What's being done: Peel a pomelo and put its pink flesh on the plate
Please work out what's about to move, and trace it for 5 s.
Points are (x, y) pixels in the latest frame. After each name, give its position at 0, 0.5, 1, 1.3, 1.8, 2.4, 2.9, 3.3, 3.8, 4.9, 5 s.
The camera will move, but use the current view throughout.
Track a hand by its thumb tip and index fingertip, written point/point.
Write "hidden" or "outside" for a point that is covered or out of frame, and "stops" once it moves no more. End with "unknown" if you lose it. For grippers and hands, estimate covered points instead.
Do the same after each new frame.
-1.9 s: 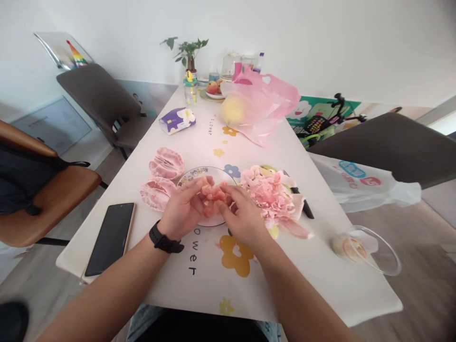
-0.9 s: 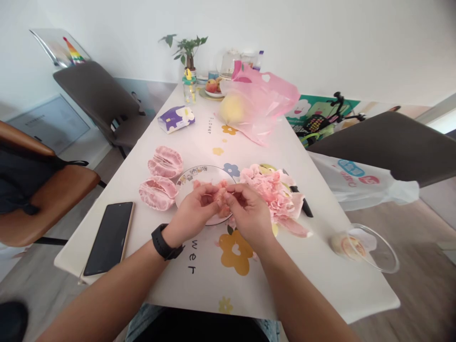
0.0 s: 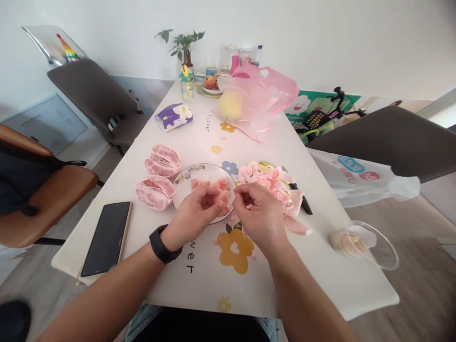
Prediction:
small piece of pink pomelo flesh: (222, 198) (218, 190) (222, 198) (220, 194) (214, 189) (215, 195) (215, 194) (218, 194) (215, 194) (217, 198) (218, 198)
left hand: (229, 202)/(224, 196) (218, 192)/(215, 189) (227, 202)/(224, 198) (218, 195)/(214, 189) (211, 186)/(206, 187) (214, 190)/(211, 189) (208, 189)/(205, 181) (215, 195)/(220, 188) (215, 197)/(214, 193) (219, 207)/(213, 207) (221, 209)/(214, 210)
right hand: (240, 196)/(235, 197) (254, 208)/(259, 222) (227, 193)/(222, 195) (229, 186)/(225, 189) (216, 194)/(216, 181) (217, 191)/(216, 191) (220, 188)/(219, 185) (220, 186)/(217, 196) (216, 191)/(217, 191) (218, 202)/(222, 203) (218, 205)/(224, 205)

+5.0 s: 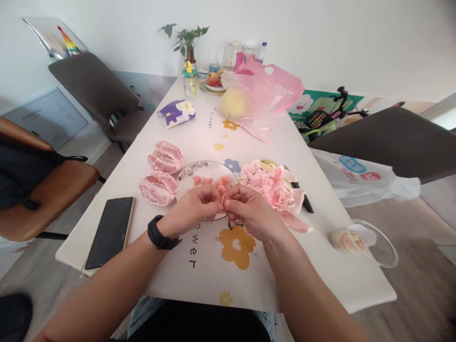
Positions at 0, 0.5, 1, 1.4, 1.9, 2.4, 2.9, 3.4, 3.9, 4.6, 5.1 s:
small piece of pink pomelo flesh: (222, 195) (220, 196) (234, 192) (230, 191) (223, 191) (221, 192) (221, 194) (225, 191) (228, 189) (225, 188) (223, 190)
left hand: (225, 205)/(218, 206) (219, 208)/(216, 205) (211, 190)/(211, 189) (209, 194)/(216, 185) (221, 196)/(223, 194) (220, 198)/(215, 203) (222, 203)/(214, 206) (221, 193)/(217, 197) (209, 191)/(215, 187) (197, 174)/(194, 180) (223, 188)/(220, 194)
right hand: (222, 201)/(227, 201) (222, 202)/(228, 203) (235, 188)/(240, 187) (233, 188)/(236, 187) (224, 191)/(225, 191) (220, 195)/(220, 190) (222, 198)/(221, 200) (232, 187)/(232, 186) (232, 185)/(230, 184) (229, 192)/(223, 181) (222, 195)/(220, 190)

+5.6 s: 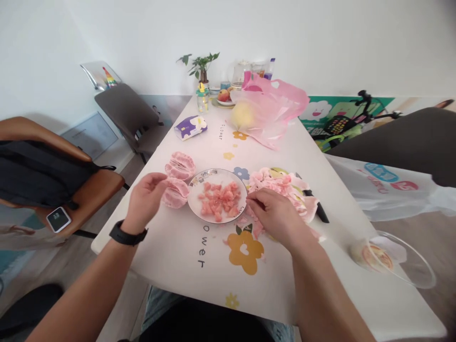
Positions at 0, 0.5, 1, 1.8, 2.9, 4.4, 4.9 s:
peeled pomelo chunk: (175, 193) (174, 195) (176, 210) (196, 243) (196, 259) hidden (161, 204)
left hand: (168, 182)/(167, 178) (171, 193)/(167, 193) (174, 202)/(171, 190) (197, 231)/(199, 215) (196, 236)/(193, 234) unknown
right hand: (250, 200)/(246, 205) (234, 200)/(232, 210) (187, 223)/(193, 190) (200, 239)/(197, 226) (208, 243)/(210, 239) (231, 215)/(242, 207) (236, 215)/(240, 198)

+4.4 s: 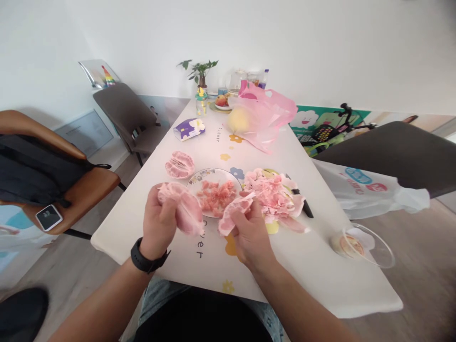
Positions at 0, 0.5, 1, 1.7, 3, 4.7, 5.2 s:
single pink pomelo segment: (235, 212) (234, 211) (227, 207) (226, 189) (235, 197) (229, 205) (226, 201)
right hand: (230, 206)/(239, 200) (235, 204)/(239, 191) (230, 202)/(234, 184) (233, 214)/(232, 225) (239, 194)/(240, 207) (256, 199)/(259, 210) (244, 208)/(247, 218)

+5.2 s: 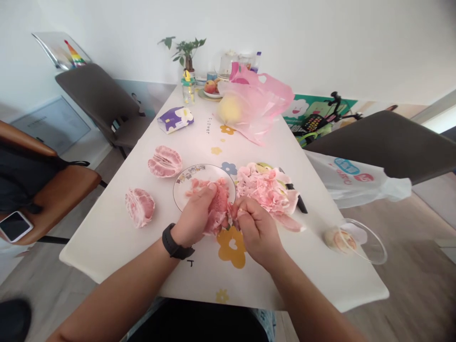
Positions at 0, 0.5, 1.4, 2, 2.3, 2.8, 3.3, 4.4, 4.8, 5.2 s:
single pink pomelo segment: (217, 205) (205, 194) (209, 196) (203, 195) (202, 194) (202, 200) (205, 199) (212, 196) (190, 186) (200, 189)
left hand: (215, 179)/(224, 205) (199, 172)/(208, 183) (211, 177)/(216, 195) (202, 176)/(207, 194) (200, 175)/(208, 191) (198, 172)/(216, 185) (204, 174)/(207, 197) (214, 181)/(219, 197) (194, 163)/(198, 179) (206, 175)/(211, 182)
right hand: (238, 212)/(242, 224) (272, 193)/(277, 190) (213, 212)/(209, 218) (211, 216)/(206, 221) (198, 219)/(203, 224) (209, 223)/(208, 231) (209, 221)/(211, 228) (220, 208)/(225, 221) (205, 238)/(204, 249) (267, 198)/(263, 199)

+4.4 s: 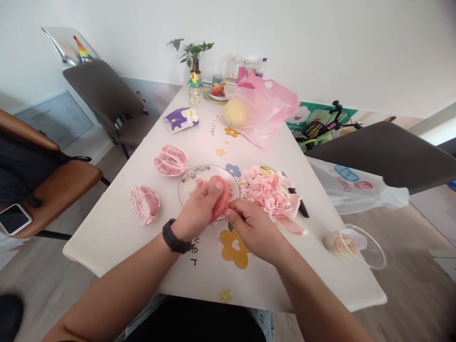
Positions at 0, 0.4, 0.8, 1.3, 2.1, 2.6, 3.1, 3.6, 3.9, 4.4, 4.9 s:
single pink pomelo segment: (219, 197) (199, 186) (208, 189) (230, 198) (232, 200) (236, 208) (229, 209) (229, 213) (227, 213) (224, 208) (229, 203)
left hand: (223, 182)/(226, 197) (203, 163)/(207, 179) (215, 176)/(219, 182) (236, 211)/(234, 203) (235, 206)/(232, 201) (234, 209)/(233, 207) (232, 203)/(230, 202) (234, 199)/(232, 211) (234, 199)/(230, 211) (224, 191)/(227, 191) (232, 192)/(237, 191)
right hand: (227, 209)/(232, 221) (211, 238)/(210, 248) (272, 201)/(268, 202) (268, 194)/(267, 182) (235, 198)/(234, 204) (239, 193)/(238, 207) (236, 200)/(231, 204) (238, 197)/(234, 196) (236, 198)/(235, 200) stops

